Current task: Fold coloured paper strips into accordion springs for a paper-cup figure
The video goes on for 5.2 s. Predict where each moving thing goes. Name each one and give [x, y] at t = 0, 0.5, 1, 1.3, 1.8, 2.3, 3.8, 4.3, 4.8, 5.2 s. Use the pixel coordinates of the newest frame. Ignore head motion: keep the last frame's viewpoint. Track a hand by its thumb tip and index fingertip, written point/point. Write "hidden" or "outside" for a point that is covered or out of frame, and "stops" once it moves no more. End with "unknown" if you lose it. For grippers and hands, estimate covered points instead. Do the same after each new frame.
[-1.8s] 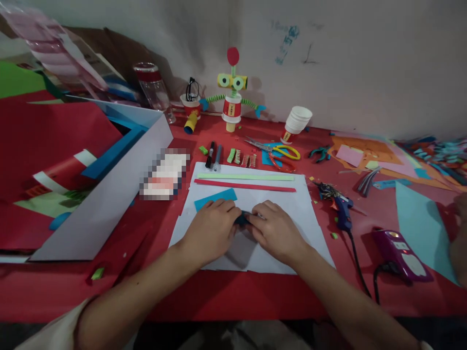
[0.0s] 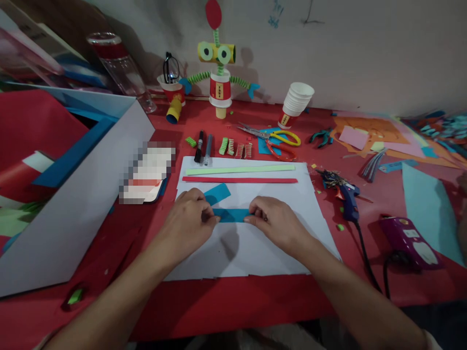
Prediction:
blue paper strip: [232, 215] [233, 214] [237, 196] [220, 215] [235, 220] [234, 221] [234, 218] [225, 221] [218, 225] [217, 225]
left hand: [217, 215]/[211, 223] [206, 212]/[215, 211] [227, 198]/[218, 179] [231, 200]/[232, 207] [229, 215]/[238, 217] [230, 228]/[229, 227] [223, 220]/[219, 232] [217, 221]/[216, 231] [202, 231]/[203, 234] [202, 228]/[201, 237]
right hand: [248, 219]/[252, 217] [257, 217]/[250, 211] [251, 215]/[254, 210] [242, 227]/[245, 214] [248, 223]/[240, 226] [243, 222]/[239, 223] [245, 217]/[247, 215] [246, 238]/[228, 228] [238, 246]/[224, 225] [227, 256]/[218, 226]

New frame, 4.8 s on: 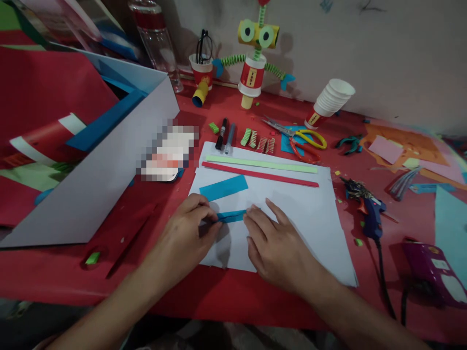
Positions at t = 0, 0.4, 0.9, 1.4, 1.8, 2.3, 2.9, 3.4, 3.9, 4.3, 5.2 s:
blue paper strip: [232, 217] [232, 216] [235, 216] [245, 216] [253, 217] [260, 216] [254, 212] [262, 208] [263, 199] [267, 201] [269, 211]
left hand: [216, 219]/[217, 223] [217, 217]/[214, 225] [212, 228]/[226, 212] [225, 245]/[233, 219] [237, 216]/[240, 218] [253, 208]/[255, 214] [263, 216]/[264, 211] [263, 210]/[264, 213] [260, 203]/[261, 200] [265, 200]/[258, 199] [263, 203]/[262, 203]
right hand: [250, 242]/[238, 218] [238, 250]/[232, 218] [238, 251]/[232, 219] [266, 224]/[256, 218] [261, 218]/[258, 216] [263, 219]/[257, 211] [266, 210]/[270, 210] [274, 209]/[277, 199] [284, 204]/[279, 203] [285, 208]/[280, 205] [273, 211]/[267, 217]

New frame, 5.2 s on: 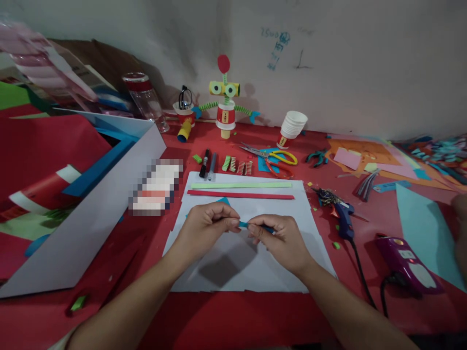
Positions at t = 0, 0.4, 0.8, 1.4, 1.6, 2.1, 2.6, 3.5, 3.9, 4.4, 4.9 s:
blue paper strip: [244, 226] [244, 226] [242, 215] [250, 212] [250, 209] [248, 202] stops
blue paper strip: [219, 202] [219, 202] [219, 202] [209, 211] [205, 220] [215, 242] [228, 237] [226, 231] [220, 233] stops
left hand: [240, 220]/[240, 220] [235, 221]/[243, 224] [222, 210]/[232, 211] [206, 216]/[206, 208] [199, 214]/[201, 214] [226, 224]/[226, 236] [228, 237]/[234, 239] [216, 234]/[210, 240] [209, 235]/[205, 234] [204, 242]/[217, 230] [206, 232]/[207, 238]
right hand: [249, 225]/[246, 232] [250, 227]/[244, 230] [262, 216]/[251, 216] [270, 210]/[256, 207] [266, 209]/[257, 206] [251, 234]/[237, 230] [242, 240]/[236, 241] [244, 234]/[246, 240] [246, 235]/[241, 233] [245, 249]/[233, 242] [244, 249]/[234, 243]

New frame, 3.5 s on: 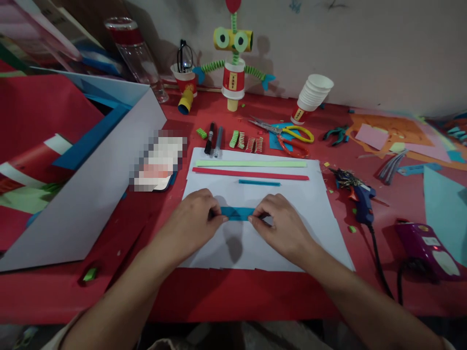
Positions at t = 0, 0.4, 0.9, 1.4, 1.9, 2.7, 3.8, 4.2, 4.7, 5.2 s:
blue paper strip: [237, 213] [231, 214] [232, 215] [231, 214] [237, 213] [228, 218] [229, 205] [233, 206] [231, 201] [234, 202]
left hand: [224, 215]/[218, 221] [216, 215]/[212, 214] [211, 223]/[225, 211] [214, 213]/[215, 219] [223, 233]/[241, 224] [222, 208]/[229, 208] [226, 204]/[236, 204] [226, 202]/[232, 209] [228, 207]/[230, 212] [225, 205]/[221, 212]
right hand: [254, 216]/[256, 222] [256, 217]/[251, 214] [255, 231]/[242, 223] [253, 231]/[243, 224] [254, 244]/[243, 226] [244, 221]/[247, 220] [252, 216]/[241, 213] [252, 213]/[244, 212] [250, 209]/[244, 210] [249, 207]/[248, 210]

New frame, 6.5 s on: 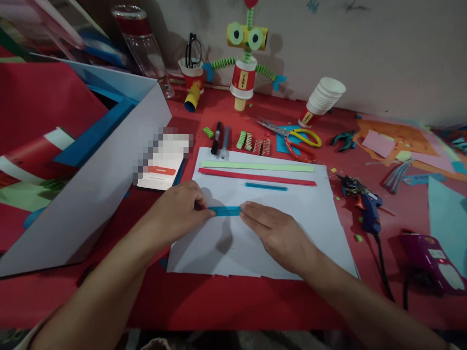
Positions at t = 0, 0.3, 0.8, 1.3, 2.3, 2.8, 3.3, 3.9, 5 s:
blue paper strip: [226, 211] [225, 211] [240, 211] [243, 203] [259, 198] [249, 200] [260, 195] stops
left hand: [215, 210]/[204, 215] [203, 208]/[202, 206] [233, 213]/[230, 214] [243, 209]/[239, 215] [260, 198]/[259, 204] [260, 206]/[258, 198] [257, 197]/[256, 197] [258, 193]/[254, 188] [255, 191]/[253, 194]
right hand: [257, 227]/[237, 217] [260, 225]/[238, 218] [267, 221]/[247, 217] [255, 204]/[254, 202] [265, 204]/[266, 198] [269, 203]/[273, 201] [273, 203]/[280, 200] [276, 198]/[287, 193] [271, 200]/[263, 199]

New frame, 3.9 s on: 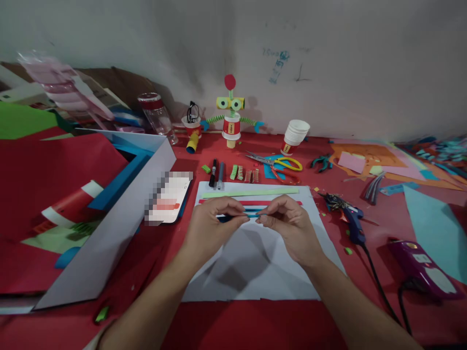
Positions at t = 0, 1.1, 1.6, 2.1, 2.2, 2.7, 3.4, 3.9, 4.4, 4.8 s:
blue paper strip: [250, 214] [248, 215] [249, 216] [254, 222] [250, 222] [248, 223] [241, 220] [253, 218] [243, 226] [232, 211]
left hand: [246, 216]/[243, 212] [243, 214]/[242, 217] [241, 213]/[235, 210] [242, 217]/[243, 213] [242, 216]/[243, 213] [247, 222]/[245, 219] [240, 212]/[241, 215] [246, 222]/[245, 227] [236, 226]/[233, 233] [239, 211]/[234, 214]
right hand: [260, 218]/[269, 213] [257, 221]/[251, 220] [257, 221]/[253, 221] [252, 225]/[246, 227] [253, 223]/[248, 233] [252, 224]/[249, 232] [261, 222]/[250, 222] [250, 224]/[248, 211] [265, 218]/[264, 224] [274, 210]/[269, 212]

